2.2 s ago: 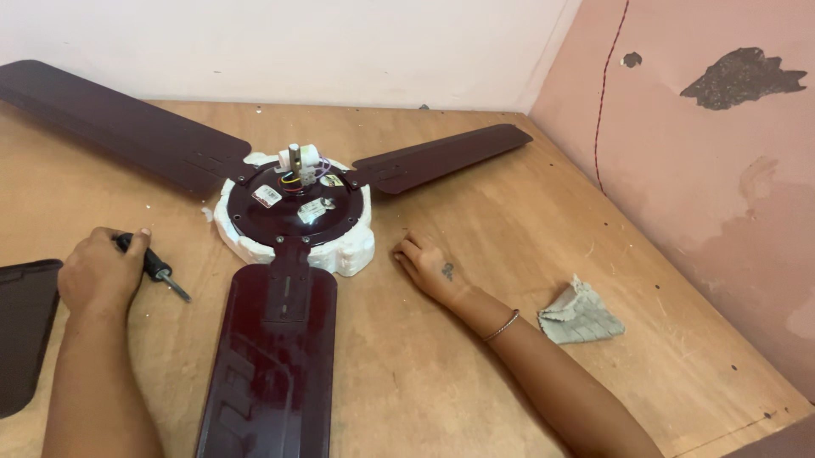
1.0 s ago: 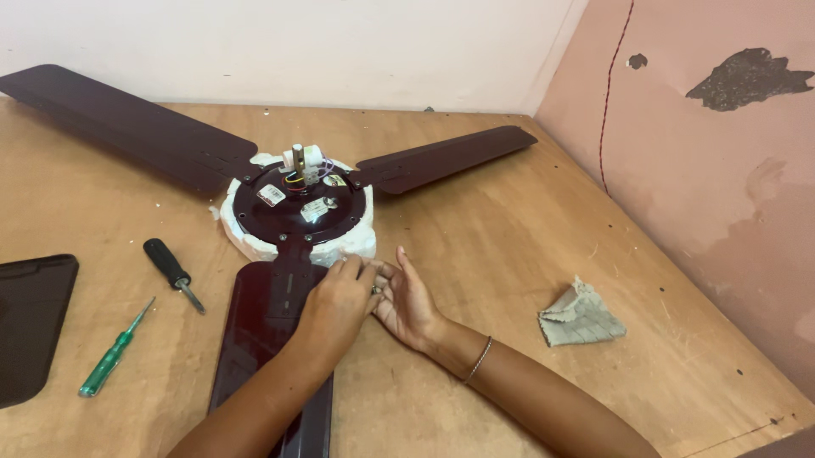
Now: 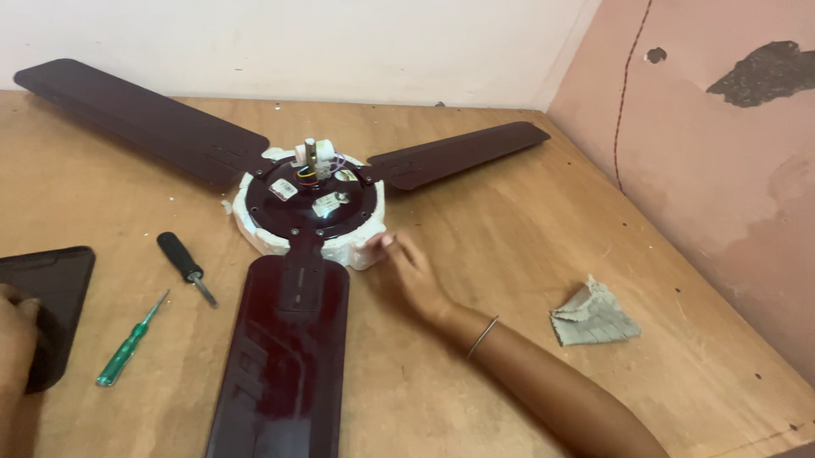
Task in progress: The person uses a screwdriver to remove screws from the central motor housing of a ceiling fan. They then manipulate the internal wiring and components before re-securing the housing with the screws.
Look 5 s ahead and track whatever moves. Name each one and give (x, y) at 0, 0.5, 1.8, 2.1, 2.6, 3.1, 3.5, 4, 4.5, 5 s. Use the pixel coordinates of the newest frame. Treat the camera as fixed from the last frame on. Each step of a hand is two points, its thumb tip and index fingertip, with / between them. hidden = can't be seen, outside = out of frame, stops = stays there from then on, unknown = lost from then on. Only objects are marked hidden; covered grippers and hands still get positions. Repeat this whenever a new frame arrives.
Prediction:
black-handled screwdriver: (186, 265) (186, 265) (173, 271) (187, 293) (177, 260) (248, 119) (302, 133) (255, 116) (258, 116) (286, 127)
small silver screw: (167, 320) (47, 339) (47, 339) (47, 339) (47, 339) (47, 339) hidden hidden hidden hidden
left hand: (39, 296)/(23, 304) (226, 280)/(214, 266) (165, 287)/(177, 273) (202, 305)/(214, 297) (205, 251)/(218, 272) (278, 108)/(240, 97) (324, 129)/(301, 118) (272, 104)/(252, 93) (263, 93)/(251, 92) (299, 114)/(277, 94)
right hand: (385, 242)/(370, 250) (372, 169)/(376, 162) (370, 177)/(371, 168) (373, 178)/(375, 169) (373, 183)/(375, 174) (356, 157)/(352, 159) (346, 176)/(342, 177) (312, 148)/(306, 144) (325, 151)/(329, 174) (330, 159)/(319, 150)

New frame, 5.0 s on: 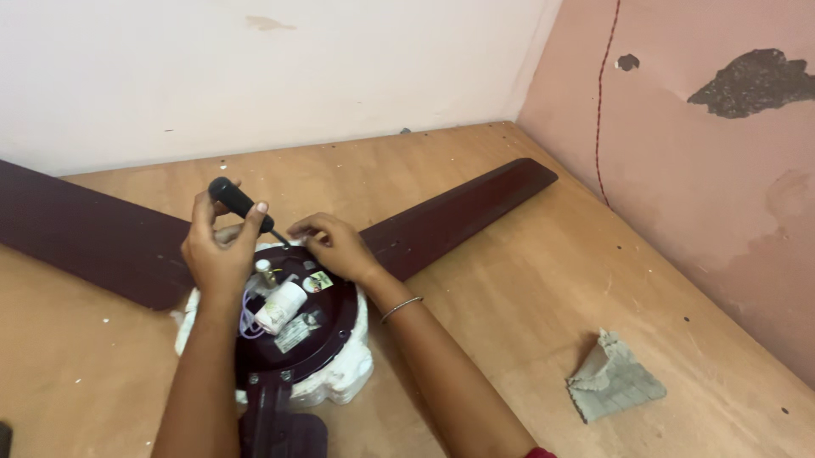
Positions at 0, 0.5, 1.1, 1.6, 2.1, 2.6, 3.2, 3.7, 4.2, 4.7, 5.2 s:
black-handled screwdriver: (247, 210) (243, 208) (246, 206) (249, 208) (242, 208) (244, 211) (252, 212) (250, 206) (266, 215) (282, 206) (284, 205)
left hand: (260, 208)/(228, 186) (257, 205)/(227, 187) (262, 206)/(233, 187) (261, 209)/(227, 164) (248, 205)/(212, 175) (252, 206)/(216, 178) (263, 209)/(232, 175) (264, 207)/(231, 175) (280, 206)/(248, 189) (280, 189)/(290, 167) (289, 189)/(289, 169)
right hand: (305, 239)/(291, 230) (305, 243)/(283, 232) (297, 235)/(286, 227) (297, 242)/(281, 234) (304, 239)/(284, 232) (307, 243)/(284, 235) (305, 245)/(281, 238) (288, 243)/(278, 225) (276, 242)/(283, 231) stops

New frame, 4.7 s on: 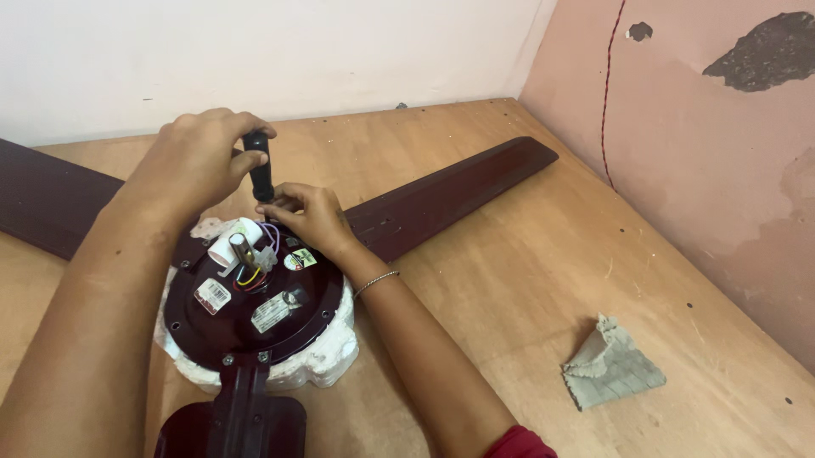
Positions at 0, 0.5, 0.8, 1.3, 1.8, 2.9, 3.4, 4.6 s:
black-handled screwdriver: (260, 174) (261, 173) (262, 175) (264, 192) hidden (253, 172) (270, 197) (236, 181)
left hand: (257, 156)/(268, 132) (266, 156)/(267, 134) (268, 155)/(262, 134) (263, 152)/(255, 160) (263, 150)/(261, 157) (262, 160)/(231, 143) (283, 154)/(251, 162) (242, 144)/(183, 162)

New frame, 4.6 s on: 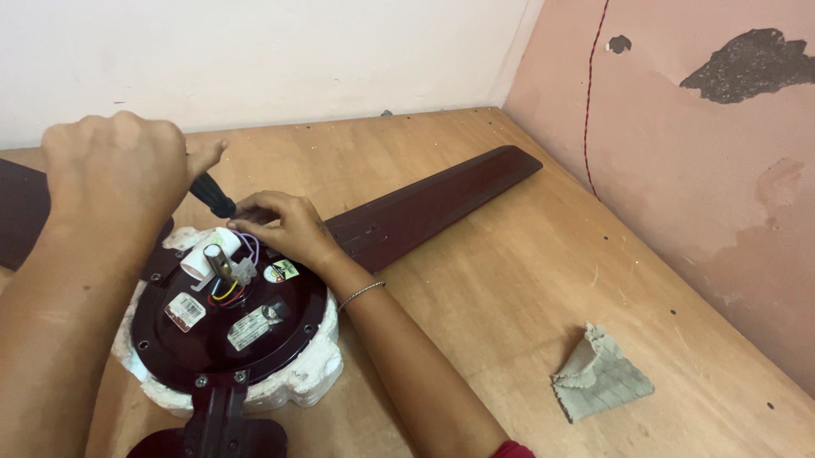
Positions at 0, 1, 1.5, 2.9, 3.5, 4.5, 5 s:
black-handled screwdriver: (210, 193) (115, 157) (8, 355) (34, 376) (18, 386) (13, 387) (15, 402)
left hand: (217, 154)/(151, 173) (175, 184)/(115, 183) outside outside outside outside (187, 293)/(184, 255)
right hand: (234, 225)/(236, 213) (241, 227)/(240, 217) (242, 232)/(240, 221) (239, 228)/(249, 223) (243, 228)/(237, 213) (242, 229)/(236, 219) (240, 218)/(237, 208)

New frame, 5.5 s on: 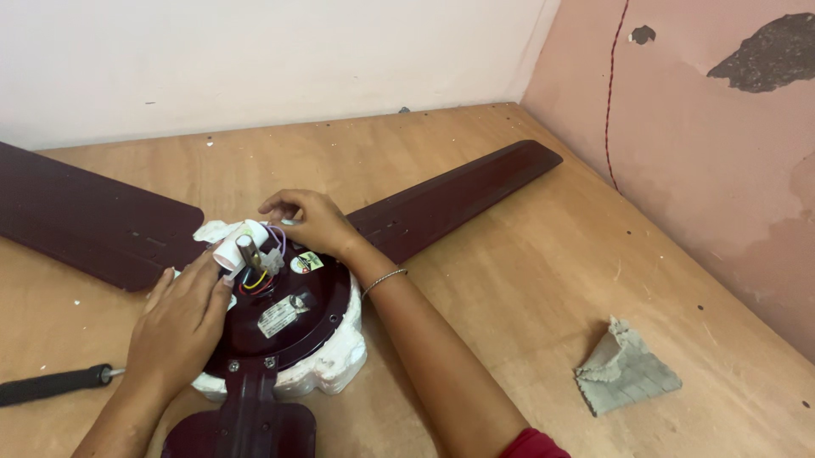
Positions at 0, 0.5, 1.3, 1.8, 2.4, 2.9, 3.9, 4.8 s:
small silver screw: hidden hidden hidden hidden (275, 218) (281, 207) (359, 247) (148, 379)
left hand: (225, 281)/(219, 252) (227, 283)/(221, 249) (227, 282)/(221, 252) (225, 282)/(220, 257) (228, 284)/(221, 255) (227, 283)/(217, 254) (235, 316)/(218, 296) (78, 424)/(65, 407)
right hand: (269, 228)/(265, 213) (267, 224)/(274, 216) (281, 219)/(259, 211) (269, 228)/(266, 219) (275, 219)/(260, 211) (281, 207)/(272, 195) (365, 243)/(356, 230) (339, 255)/(291, 251)

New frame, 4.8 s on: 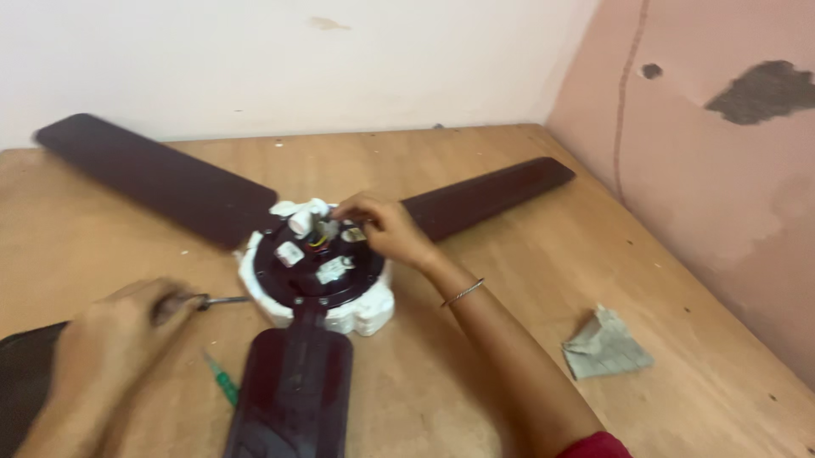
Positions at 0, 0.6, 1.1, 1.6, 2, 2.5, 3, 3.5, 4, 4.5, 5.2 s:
small silver screw: (234, 290) (71, 361) (71, 361) (90, 362) (212, 269) (325, 182) (329, 196) (332, 207) (332, 205) (332, 204) hidden
left hand: (189, 309)/(180, 299) (1, 363)/outside (78, 366)/(76, 336) (95, 371)/(89, 360) (74, 315)/(60, 314) (319, 187)/(313, 181) (318, 206)/(310, 197) (317, 213)/(323, 207) (324, 209)/(310, 196) (328, 208)/(308, 193) (320, 213)/(313, 204)
right hand: (373, 225)/(338, 216) (355, 213)/(350, 208) (356, 213)/(345, 205) (356, 215)/(346, 206) (350, 216)/(342, 209) (362, 211)/(350, 202) (364, 214)/(352, 209) (362, 216)/(351, 212) stops

